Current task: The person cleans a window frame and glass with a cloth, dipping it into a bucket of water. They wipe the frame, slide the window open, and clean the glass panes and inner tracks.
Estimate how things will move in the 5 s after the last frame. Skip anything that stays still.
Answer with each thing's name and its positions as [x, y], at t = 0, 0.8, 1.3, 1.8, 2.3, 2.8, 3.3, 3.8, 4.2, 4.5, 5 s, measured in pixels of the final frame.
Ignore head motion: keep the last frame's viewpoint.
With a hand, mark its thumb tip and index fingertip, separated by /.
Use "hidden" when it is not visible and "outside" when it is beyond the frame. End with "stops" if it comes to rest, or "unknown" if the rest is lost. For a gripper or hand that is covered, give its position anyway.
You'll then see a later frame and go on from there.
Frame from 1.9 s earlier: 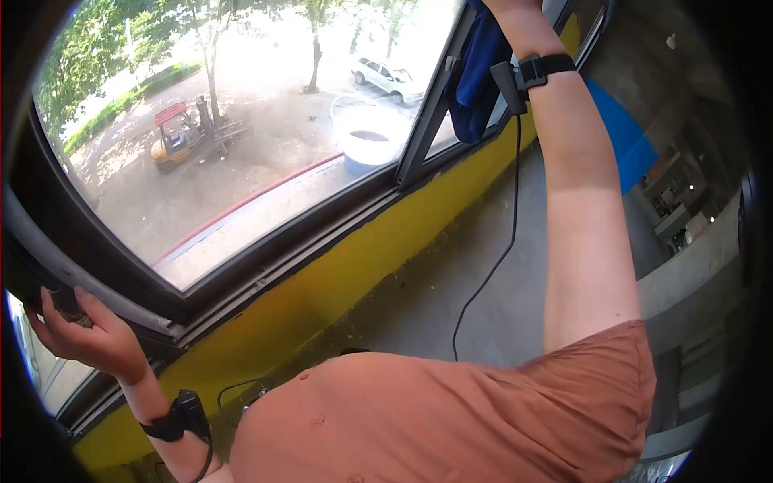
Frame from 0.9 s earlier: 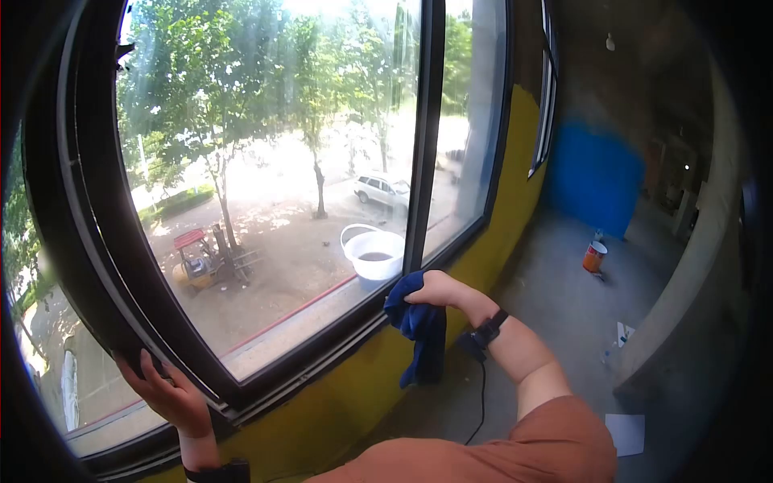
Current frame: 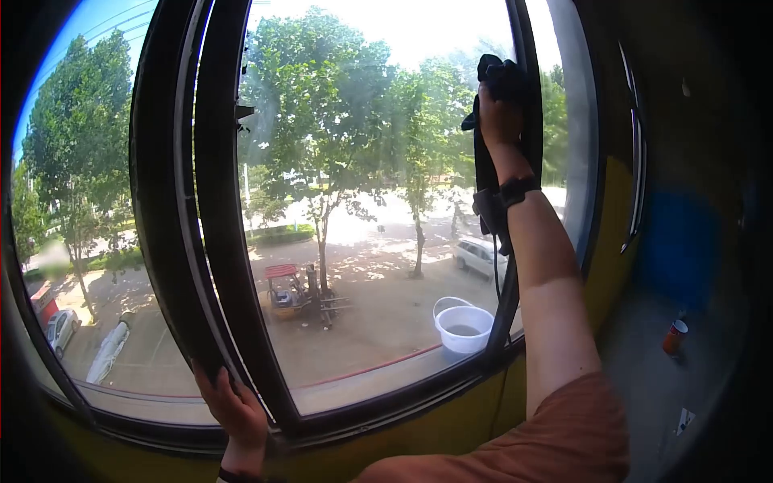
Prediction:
blue cleaning cloth: [499, 87] [233, 28] [293, 331] [364, 164] [270, 357] [350, 283] [434, 98] [388, 354] [476, 278] [468, 296] [328, 408]
left hand: [231, 384]/[220, 368] [236, 381]/[222, 365] [235, 380]/[220, 361] [234, 382]/[221, 361] [235, 379]/[220, 357] [231, 383]/[223, 363] [230, 386]/[222, 367] [231, 383]/[224, 365] [233, 378]/[221, 358] [230, 376]/[224, 356] [237, 370]/[230, 354]
right hand: [475, 88]/[489, 76] [222, 41]/[221, 9] [300, 335]/[287, 331] [330, 49]/[301, 16] [284, 381]/[253, 362] [371, 288]/[362, 276] [410, 115]/[425, 89] [415, 360]/[404, 361] [475, 204]/[486, 185] [460, 281]/[477, 262] [304, 437]/[300, 431]

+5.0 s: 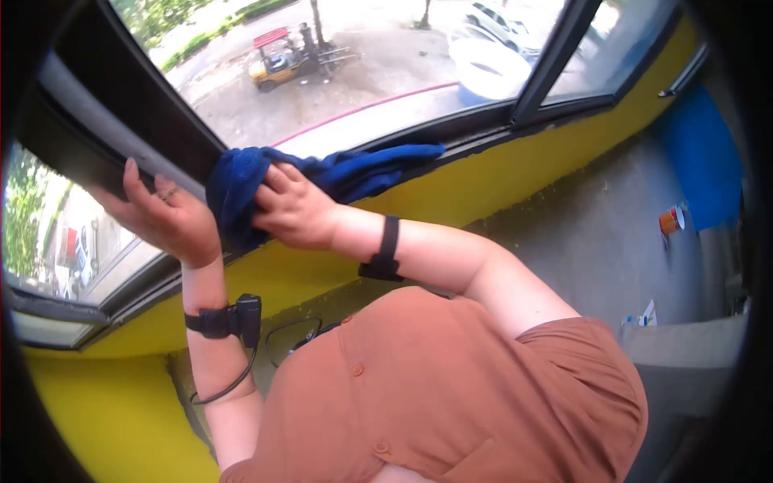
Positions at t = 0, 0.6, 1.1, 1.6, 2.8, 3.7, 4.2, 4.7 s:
blue cleaning cloth: [296, 175] [365, 153] [453, 131] [515, 198] [461, 152] [269, 228] [262, 230] [281, 218]
left hand: [154, 169]/[128, 155] [149, 174]/[133, 160] [146, 170]/[128, 157] [145, 181]/[135, 161] [157, 185]/[147, 154] [162, 189]/[153, 161] [153, 193]/[150, 158] [154, 192]/[153, 152]
right hand: [268, 226]/[262, 219] [378, 171]/[393, 157] [478, 134]/[486, 117] [575, 175]/[559, 166] [455, 144]/[462, 143] [277, 253]/[264, 243] [278, 258]/[281, 253] [299, 239]/[296, 234]

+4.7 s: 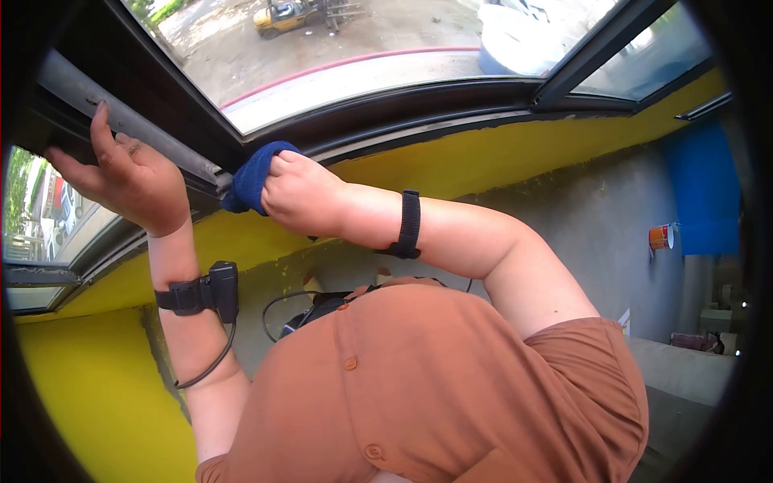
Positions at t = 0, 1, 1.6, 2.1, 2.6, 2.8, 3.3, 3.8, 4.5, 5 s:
blue cleaning cloth: [257, 175] [471, 135] [511, 206] [535, 173] [504, 147] [509, 144] [472, 159] [423, 174] [516, 192] [524, 187]
left hand: [109, 145]/[106, 96] [112, 139]/[103, 93] [104, 136]/[102, 99] [100, 137]/[98, 102] [100, 141]/[102, 106] [102, 136]/[104, 106] [105, 132]/[108, 107] [115, 134]/[121, 94] [118, 131]/[123, 93] [112, 136]/[118, 95]
right hand: [275, 201]/[273, 194] [482, 136]/[476, 117] [544, 185]/[546, 194] [558, 152]/[551, 141] [532, 121]/[536, 124] [533, 115]/[533, 118] [477, 123]/[479, 129] [438, 146]/[424, 148] [541, 162]/[531, 162] [553, 141]/[553, 135]

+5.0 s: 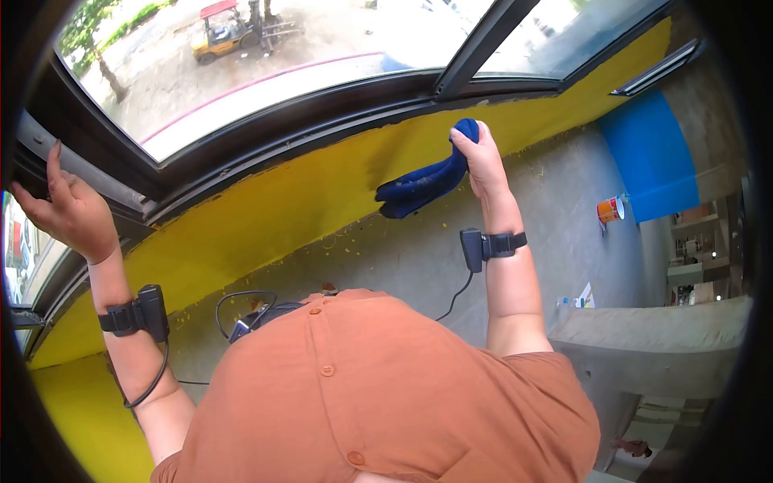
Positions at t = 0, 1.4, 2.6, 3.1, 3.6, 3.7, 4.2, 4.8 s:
blue cleaning cloth: [432, 179] [391, 189] [213, 244] [200, 261] [165, 251] [178, 249] [242, 240] [215, 257]
left hand: [55, 175]/[58, 139] [56, 176]/[57, 156] [62, 176]/[64, 147] [68, 173]/[63, 148] [90, 249]/[76, 238] [117, 260]/[110, 250] [211, 247]/[199, 225] [211, 245]/[215, 238]
right hand: [455, 128]/[458, 123] [431, 106]/[428, 104] [214, 182]/[203, 182] [170, 214]/[160, 211] [174, 212]/[173, 199] [191, 210]/[190, 197] [212, 212]/[222, 211] [218, 241]/[213, 226]

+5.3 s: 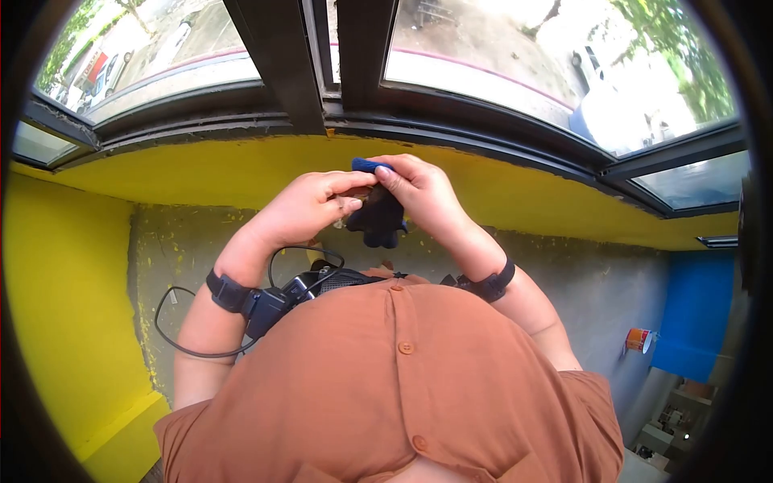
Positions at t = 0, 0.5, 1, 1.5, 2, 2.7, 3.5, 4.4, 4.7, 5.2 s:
blue cleaning cloth: [379, 205] [325, 108] [336, 175] [359, 185] [384, 177] [403, 200] [348, 178] [457, 201] [491, 228] [517, 208]
left hand: [354, 201]/[371, 187] [193, 178]/[200, 171] [212, 181]/[219, 173] [211, 186]/[217, 179] [221, 198]/[227, 191] [237, 182]/[245, 175] [234, 169]/[243, 164] [243, 181]/[251, 175] [250, 184]/[258, 179] [299, 182]/[308, 176]
right hand: [379, 172]/[372, 161] [334, 120]/[326, 101] [354, 138]/[332, 114] [353, 137]/[336, 115] [426, 140]/[409, 123] [358, 118]/[357, 106] [360, 145]/[345, 127] [518, 167]/[515, 155] [544, 184]/[544, 194] [565, 172]/[560, 166]

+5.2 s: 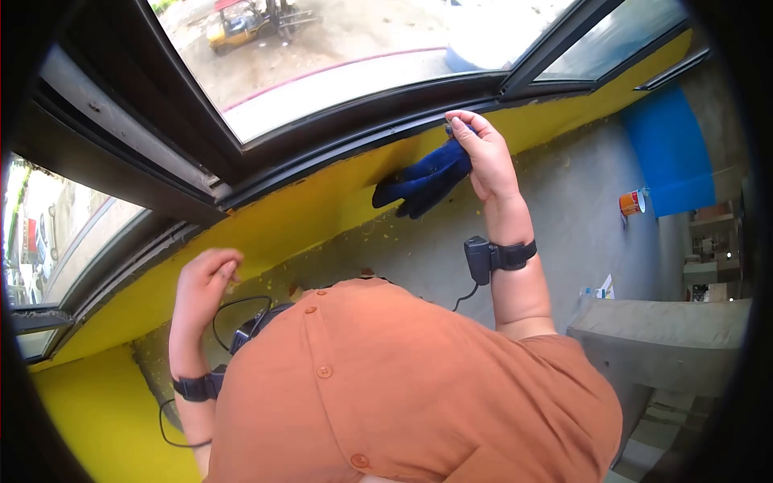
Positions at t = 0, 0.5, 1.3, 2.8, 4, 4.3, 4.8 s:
blue cleaning cloth: [426, 179] [429, 179] [473, 184] [473, 149] [411, 156] [383, 161] [361, 195]
left hand: [230, 269]/[235, 259] [412, 198]/[399, 186] [434, 159]/[422, 166] [219, 314]/[217, 309] [212, 285]/[213, 282] [225, 283]/[226, 276] [232, 283]/[212, 207]
right hand: [454, 120]/[448, 115] [453, 129]/[439, 117] [527, 190]/[513, 188] [498, 107]/[496, 104] [421, 127]/[431, 120] [387, 139]/[397, 138] [406, 156]/[390, 152]

